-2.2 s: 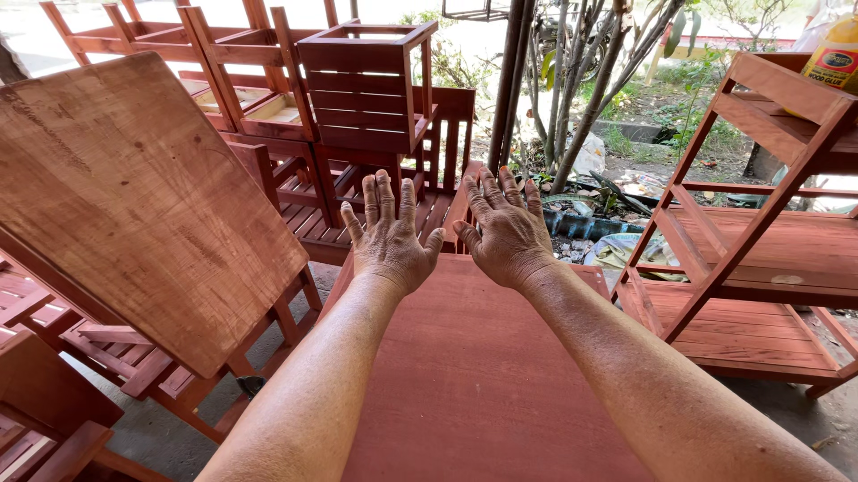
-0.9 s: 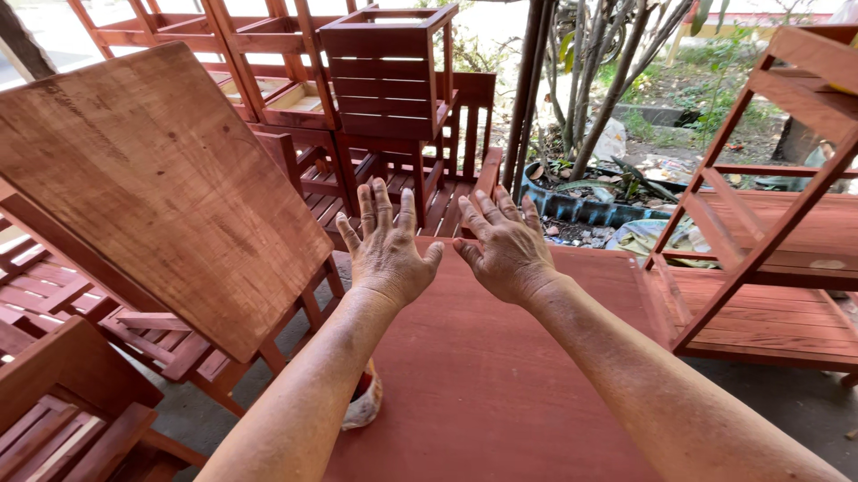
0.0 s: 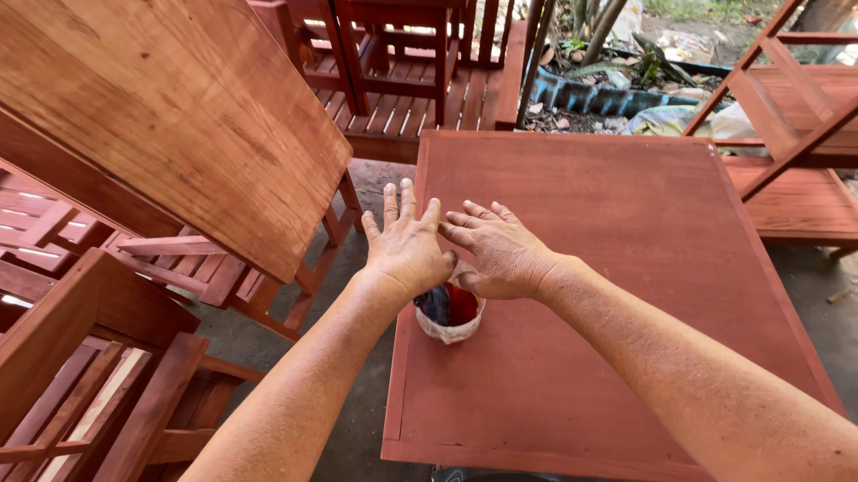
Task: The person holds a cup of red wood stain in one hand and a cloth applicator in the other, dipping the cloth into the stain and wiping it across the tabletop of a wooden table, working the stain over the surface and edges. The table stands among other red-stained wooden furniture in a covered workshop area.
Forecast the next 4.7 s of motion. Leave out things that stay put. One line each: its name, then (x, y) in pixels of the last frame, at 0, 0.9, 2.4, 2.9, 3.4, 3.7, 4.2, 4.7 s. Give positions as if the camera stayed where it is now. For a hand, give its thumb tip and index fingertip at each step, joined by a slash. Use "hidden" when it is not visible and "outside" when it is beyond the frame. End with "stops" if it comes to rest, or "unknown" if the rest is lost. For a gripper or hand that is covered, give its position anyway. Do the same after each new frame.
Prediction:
clear plastic cup of red stain: (450, 315) (455, 334) (527, 261) (515, 254) (499, 245) (488, 239) (468, 218) (482, 232)
dark cloth-wrapped applicator brush: (433, 304) (435, 296) (578, 248) (570, 245) (573, 205) (586, 191) (506, 163) (661, 173)
left hand: (448, 265)/(431, 198) (458, 354)/(423, 278) (553, 296)/(526, 231) (543, 290)/(514, 230) (517, 268)/(494, 211) (494, 262)/(470, 209) (480, 234)/(452, 190) (497, 247)/(467, 196)
right hand: (456, 278)/(438, 219) (432, 304)/(433, 285) (579, 267)/(569, 260) (580, 270)/(566, 260) (617, 189)/(600, 191) (608, 186)/(609, 190) (502, 161)/(511, 156) (657, 171)/(667, 165)

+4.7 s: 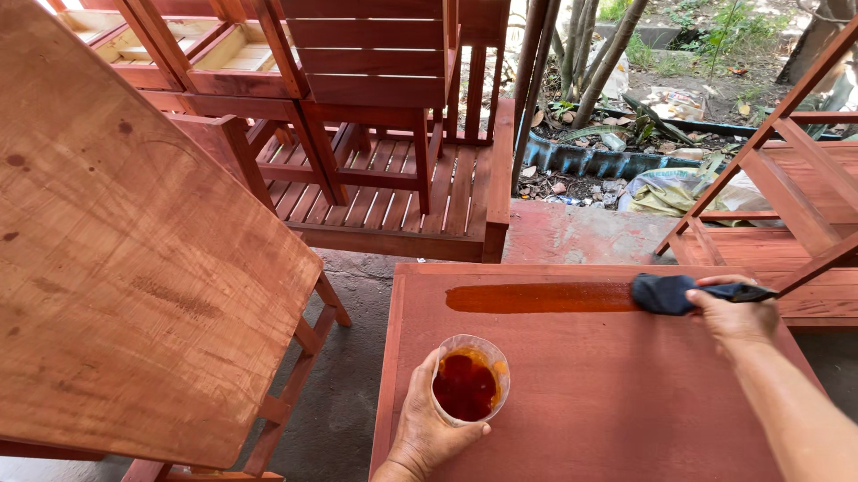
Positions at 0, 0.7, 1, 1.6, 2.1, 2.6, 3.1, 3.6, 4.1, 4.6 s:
clear plastic cup of red stain: (469, 380) (421, 379) (413, 377) (454, 374) (542, 373) (559, 381) (441, 398) (385, 404) (461, 404) (551, 407)
dark cloth-wrapped applicator brush: (692, 293) (452, 277) (426, 265) (523, 274) (748, 284) (781, 283) (497, 278) (404, 279) (580, 303) (803, 315)
left hand: (489, 431)/(444, 345) (438, 419)/(394, 347) (431, 414)/(386, 343) (472, 418)/(428, 341) (562, 420)/(514, 338) (584, 424)/(534, 343) (464, 439)/(410, 362) (409, 433)/(357, 367) (487, 451)/(432, 366) (580, 457)/(520, 366)
right hand: (685, 288)/(697, 281) (444, 283)/(450, 272) (422, 260)/(431, 254) (520, 273)/(529, 264) (741, 277)/(760, 272) (764, 282)/(777, 275) (486, 283)/(493, 271) (393, 281)/(399, 274) (575, 300)/(583, 293) (796, 303)/(810, 301)

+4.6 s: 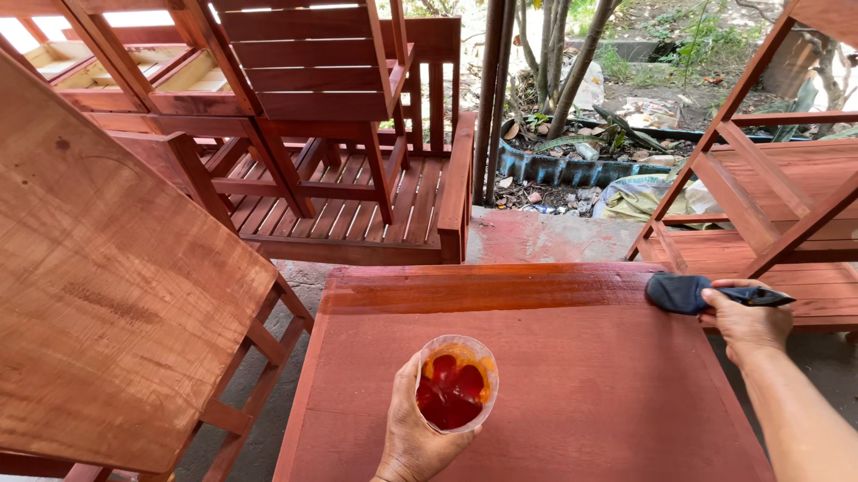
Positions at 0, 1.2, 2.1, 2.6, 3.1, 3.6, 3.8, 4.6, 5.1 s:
clear plastic cup of red stain: (456, 383) (274, 413) (284, 409) (387, 408) (399, 411) (297, 427) (263, 435) (366, 422) (419, 425)
dark cloth-wrapped applicator brush: (708, 296) (335, 308) (375, 316) (619, 325) (706, 324) (405, 345) (336, 352) (518, 352) (712, 360)
left hand: (479, 427)/(430, 346) (297, 448)/(238, 386) (310, 449)/(250, 380) (413, 454)/(357, 370) (426, 456)/(368, 374) (325, 467)/(256, 404) (291, 473)/(222, 412) (389, 469)/(330, 391) (447, 475)/(387, 388)
right hand: (701, 284)/(713, 282) (328, 314)/(328, 306) (373, 314)/(378, 308) (615, 319)/(624, 314) (689, 321)/(698, 315) (397, 351)/(400, 340) (328, 358)/(329, 350) (517, 351)/(524, 345) (706, 354)/(716, 349)

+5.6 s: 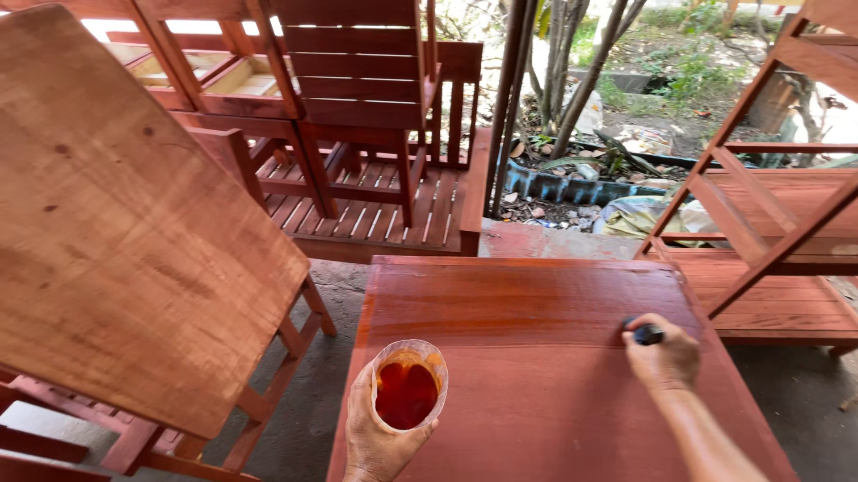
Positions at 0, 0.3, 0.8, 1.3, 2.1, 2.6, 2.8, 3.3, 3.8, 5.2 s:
clear plastic cup of red stain: (409, 384) (337, 393) (299, 390) (403, 392) (441, 410) (328, 421) (287, 426) (297, 424) (430, 418) (304, 415)
dark cloth-wrapped applicator brush: (641, 331) (457, 336) (356, 347) (550, 349) (747, 361) (470, 367) (389, 375) (396, 381) (613, 380) (404, 367)
left hand: (432, 422)/(377, 357) (362, 428)/(303, 365) (327, 421)/(263, 368) (432, 429)/(371, 364) (473, 447)/(411, 382) (361, 459)/(290, 398) (323, 460)/(247, 405) (331, 457)/(256, 398) (459, 459)/(396, 390) (336, 450)/(265, 389)
right hand: (624, 332)/(634, 326) (447, 340)/(451, 333) (344, 352)/(352, 345) (550, 349)/(558, 344) (733, 354)/(742, 352) (462, 372)/(464, 367) (382, 381)/(382, 378) (394, 376)/(401, 371) (610, 375)/(618, 371) (394, 368)/(396, 361)

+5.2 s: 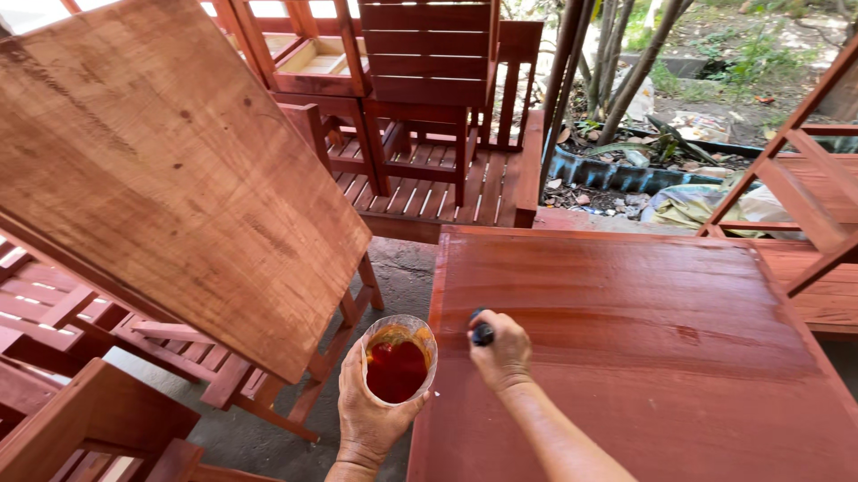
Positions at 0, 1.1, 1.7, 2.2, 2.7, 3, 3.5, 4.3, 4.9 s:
clear plastic cup of red stain: (398, 360) (530, 362) (526, 373) (427, 370) (413, 360) (424, 349) (382, 342) (471, 329) (520, 340)
dark cloth-wrapped applicator brush: (480, 328) (639, 330) (575, 371) (572, 334) (607, 353) (725, 365) (452, 365) (646, 361) outside
left hand: (426, 394)/(365, 335) (555, 396)/(500, 329) (556, 413)/(496, 343) (454, 408)/(390, 350) (441, 396)/(378, 341) (453, 386)/(391, 325) (411, 378)/(346, 323) (494, 368)/(441, 304) (544, 381)/(491, 314)
right hand: (469, 329)/(473, 322) (641, 356)/(635, 336) (591, 391)/(573, 384) (574, 326)/(578, 323) (603, 348)/(612, 343) (715, 356)/(722, 357) (443, 378)/(445, 372) (645, 356)/(654, 353) (853, 371)/outside

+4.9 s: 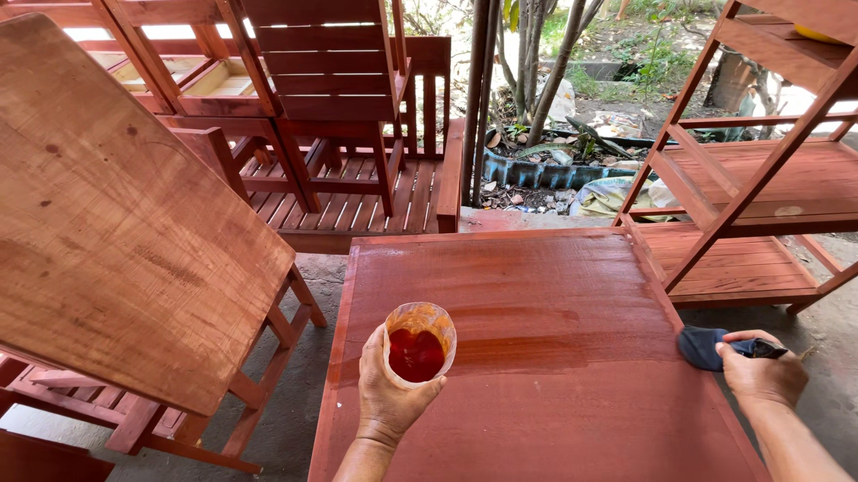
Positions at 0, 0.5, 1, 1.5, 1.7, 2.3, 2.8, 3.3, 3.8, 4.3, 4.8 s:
clear plastic cup of red stain: (418, 344) (366, 338) (315, 335) (435, 327) (462, 331) (470, 360) (450, 375) (398, 371) (370, 374) (292, 389) (319, 385)
dark cloth-wrapped applicator brush: (724, 348) (512, 349) (385, 385) (652, 377) (715, 377) (600, 349) (463, 385) (505, 341) (645, 373) (398, 395) (464, 392)
left hand: (444, 381)/(389, 322) (392, 375)/(334, 318) (343, 368)/(275, 316) (458, 364)/(405, 304) (485, 368)/(432, 307) (492, 393)/(439, 334) (481, 410)/(422, 349) (414, 411)/(362, 347) (395, 412)/(335, 355) (324, 424)/(254, 376) (349, 422)/(284, 372)
right hand: (715, 337)/(724, 340) (501, 353)/(507, 345) (379, 381)/(385, 375) (648, 369)/(655, 366) (708, 368)/(716, 367) (587, 352)/(593, 344) (462, 399)/(456, 392) (507, 345)/(508, 336) (636, 370)/(646, 366) (395, 411)/(388, 405) (459, 386)/(466, 378)

